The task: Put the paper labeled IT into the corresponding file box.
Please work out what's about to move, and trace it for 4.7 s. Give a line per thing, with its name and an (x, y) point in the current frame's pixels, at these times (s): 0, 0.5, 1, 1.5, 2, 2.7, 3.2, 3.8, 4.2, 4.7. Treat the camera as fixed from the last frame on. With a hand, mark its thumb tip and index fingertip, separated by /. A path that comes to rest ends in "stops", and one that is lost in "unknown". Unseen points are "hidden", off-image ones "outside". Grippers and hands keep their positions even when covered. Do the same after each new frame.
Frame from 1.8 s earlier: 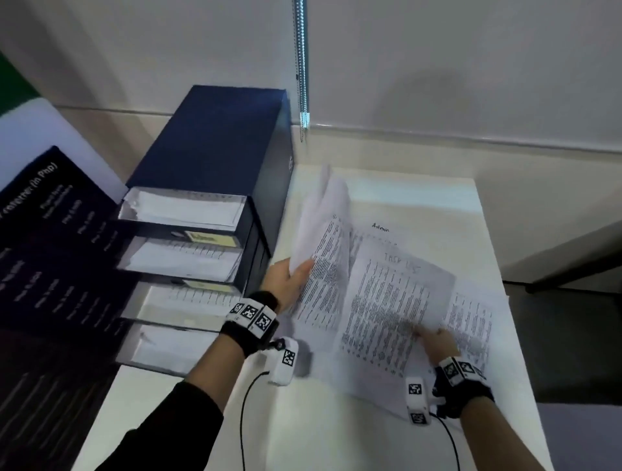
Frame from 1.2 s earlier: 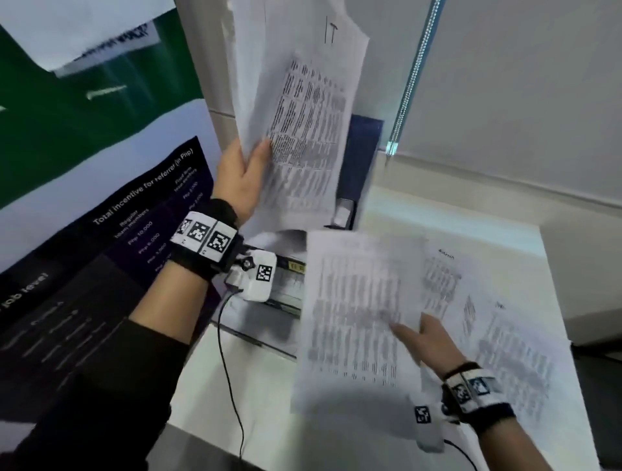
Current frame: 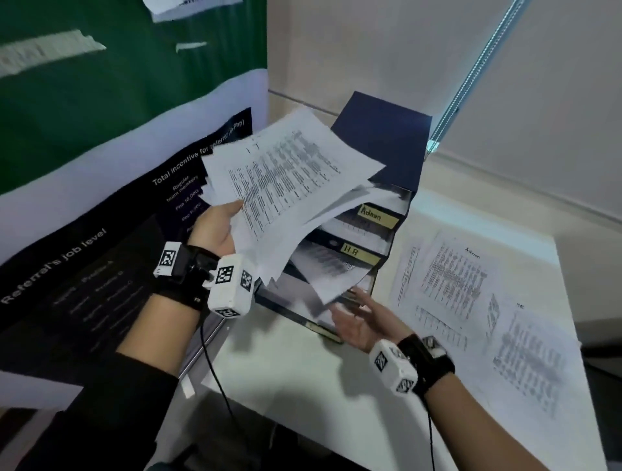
stack of papers labeled IT: (287, 185) (276, 206) (280, 211) (274, 204) (321, 228) (503, 265) (503, 288) (521, 292) stops
left hand: (242, 204)/(253, 204) (243, 224)/(256, 224) (248, 218)/(261, 220) (242, 212)/(257, 212) (288, 220)/(293, 207) (452, 243)/(463, 237) (479, 268)/(480, 254) (514, 257)/(516, 239) (510, 259)/(504, 251) (499, 271)/(494, 260)
right hand: (350, 288)/(336, 302) (328, 283)/(325, 286) (350, 282)/(346, 290) (351, 272)/(348, 277) (383, 251)/(362, 255) (529, 331)/(524, 296) (537, 310)/(532, 310) (545, 307)/(550, 301) (542, 309)/(551, 303) (524, 302)/(519, 311)

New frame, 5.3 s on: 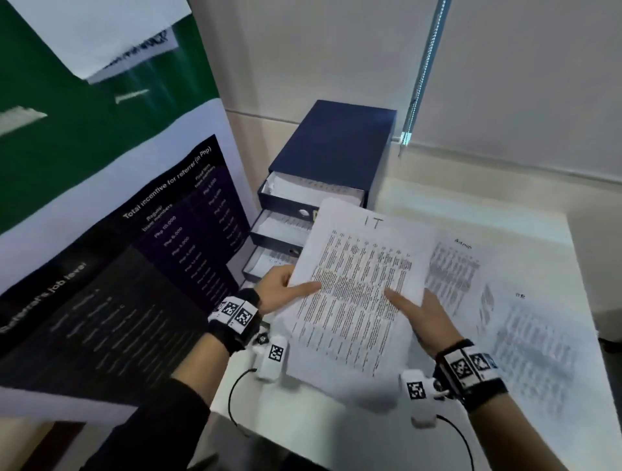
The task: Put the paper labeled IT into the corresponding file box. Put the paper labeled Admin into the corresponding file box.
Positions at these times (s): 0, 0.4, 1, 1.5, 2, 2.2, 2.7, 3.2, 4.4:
stack of papers labeled IT: (355, 296) (244, 393) (263, 332) (275, 307) (286, 312) (261, 308) stops
papers labeled Admin: (453, 275) (453, 275) (453, 275) (453, 275) (453, 275) (453, 275) (436, 282) (433, 282) (426, 295)
left hand: (316, 286)/(315, 281) (212, 366)/(210, 357) (204, 338)/(211, 327) (239, 304)/(233, 290) (284, 318)/(280, 318) (340, 313)/(342, 319) (393, 274)/(392, 267) (410, 275)/(406, 258) (405, 294)/(395, 268)
right hand: (383, 291)/(389, 276) (262, 401)/(269, 396) (290, 337)/(283, 345) (291, 326)/(288, 330) (310, 317)/(308, 323) (358, 318)/(354, 321) (450, 300)/(483, 297) (452, 302)/(479, 278) (451, 308)/(473, 301)

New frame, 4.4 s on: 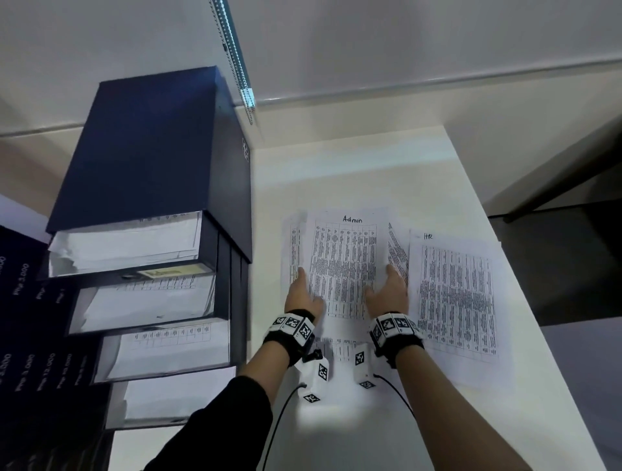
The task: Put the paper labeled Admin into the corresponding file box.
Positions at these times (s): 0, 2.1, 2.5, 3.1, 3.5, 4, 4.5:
papers labeled Admin: (344, 272) (337, 393) (410, 337) (475, 283) (430, 281) (351, 318) (364, 339)
left hand: (317, 296)/(297, 268) (269, 283)/(273, 293) (271, 286)/(261, 277) (280, 301)/(276, 288) (283, 293)/(288, 294) (300, 289)/(296, 292) (321, 304)/(326, 301)
right hand: (369, 287)/(388, 268) (372, 390)/(368, 379) (440, 338)/(442, 341) (484, 321)/(479, 325) (424, 314)/(423, 321) (361, 337)/(372, 329) (385, 333)/(396, 326)

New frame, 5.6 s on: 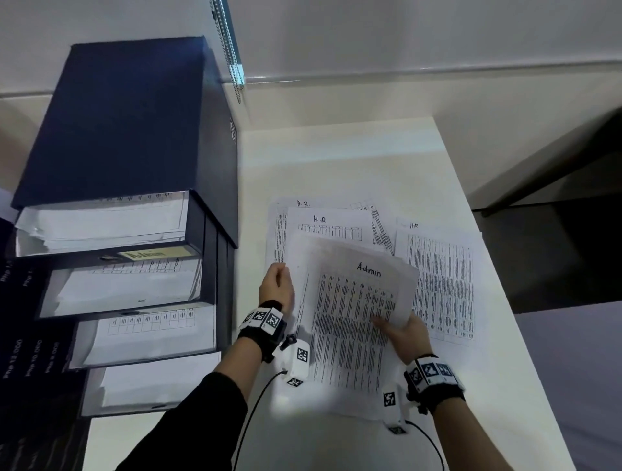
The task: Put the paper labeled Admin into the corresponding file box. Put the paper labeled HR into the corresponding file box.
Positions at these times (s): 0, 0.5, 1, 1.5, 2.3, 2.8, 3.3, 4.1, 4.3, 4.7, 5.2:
papers labeled Admin: (352, 325) (347, 317) (351, 283) (301, 246) (110, 314) (97, 271) (87, 264) (113, 242) (106, 232) (106, 226) (110, 218)
left hand: (285, 269)/(289, 273) (283, 253)/(286, 255) (311, 234)/(291, 224) (210, 266)/(208, 241) outside outside outside outside/(2, 236) outside/(1, 249) (6, 235)/(1, 226) (104, 216)/(128, 237)
right hand: (373, 320)/(381, 314) (366, 312)/(373, 302) (368, 283)/(378, 269) (317, 231)/(364, 204) (74, 310)/(83, 270) (122, 272)/(132, 258) (98, 258)/(97, 279) (131, 276)/(126, 260) (113, 241)/(153, 210) (132, 245)/(122, 232) (131, 221)/(121, 218)

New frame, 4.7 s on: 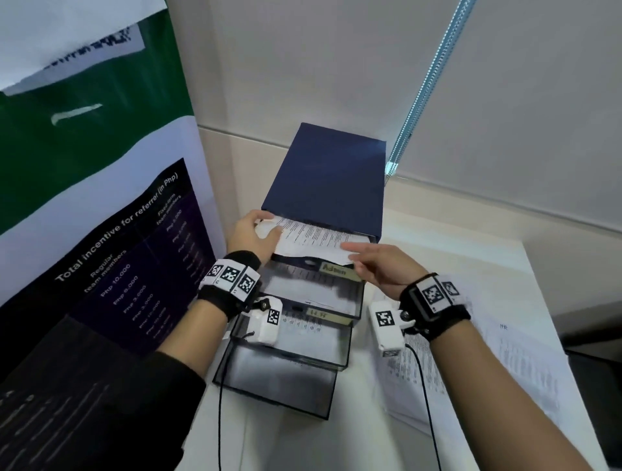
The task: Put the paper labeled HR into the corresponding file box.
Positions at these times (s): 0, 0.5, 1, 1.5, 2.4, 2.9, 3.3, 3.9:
paper labeled HR in black: (525, 367) (525, 367) (525, 367) (525, 367) (533, 390) (563, 303) (516, 370) (471, 356)
papers labeled HR in red: hidden hidden (437, 340) (435, 339) (441, 346) (439, 345) (435, 342) (427, 322)
left hand: (280, 227)/(274, 219) (329, 235)/(322, 253) (427, 319)/(430, 325) (404, 337)/(389, 321) (408, 342)/(392, 317) (406, 341)/(391, 315) (411, 341)/(388, 318) (414, 331)/(400, 319)
right hand: (355, 260)/(344, 250) (358, 245)/(351, 241) (450, 369)/(475, 369) (454, 376)/(463, 343) (528, 405)/(573, 419) (590, 315)/(584, 319) (557, 383)/(554, 388) (499, 374)/(500, 382)

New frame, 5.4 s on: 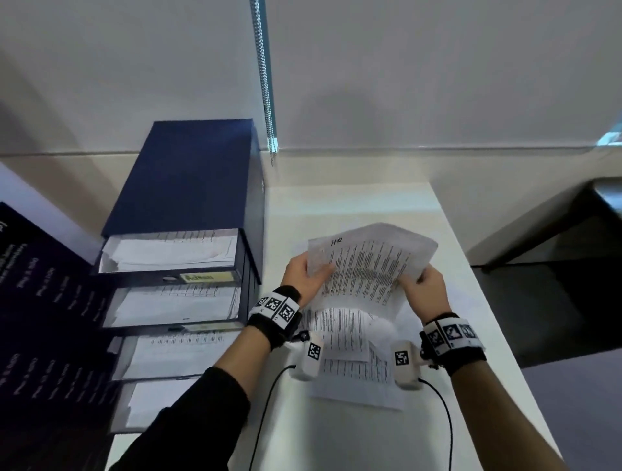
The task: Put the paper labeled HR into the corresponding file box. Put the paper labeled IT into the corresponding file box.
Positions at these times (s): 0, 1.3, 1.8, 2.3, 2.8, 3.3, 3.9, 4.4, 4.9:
paper labeled HR in black: (369, 270) (180, 398) (147, 373) (165, 326) (192, 301) (172, 309) stops
sheet labeled H.R.: (340, 332) (340, 332) (340, 332) (340, 332) (340, 332) (340, 332) (324, 290) (335, 368) (333, 368)
sheet labeled IT: (380, 277) (380, 277) (380, 277) (380, 277) (380, 277) (380, 277) (380, 277) (359, 275) (366, 278)
left hand: (335, 263)/(333, 258) (114, 420)/(103, 395) (42, 404)/(38, 375) (86, 377)/(81, 348) (163, 305)/(159, 304) (296, 307)/(291, 319) (308, 293)/(286, 293) (321, 345)/(313, 340) (321, 338)/(309, 333)
right hand: (399, 277)/(400, 276) (189, 387)/(228, 371) (177, 394)/(174, 393) (192, 339)/(194, 348) (203, 306)/(202, 304) (342, 318)/(349, 314) (338, 313)/(344, 315) (384, 293)/(408, 276) (410, 290)/(412, 286)

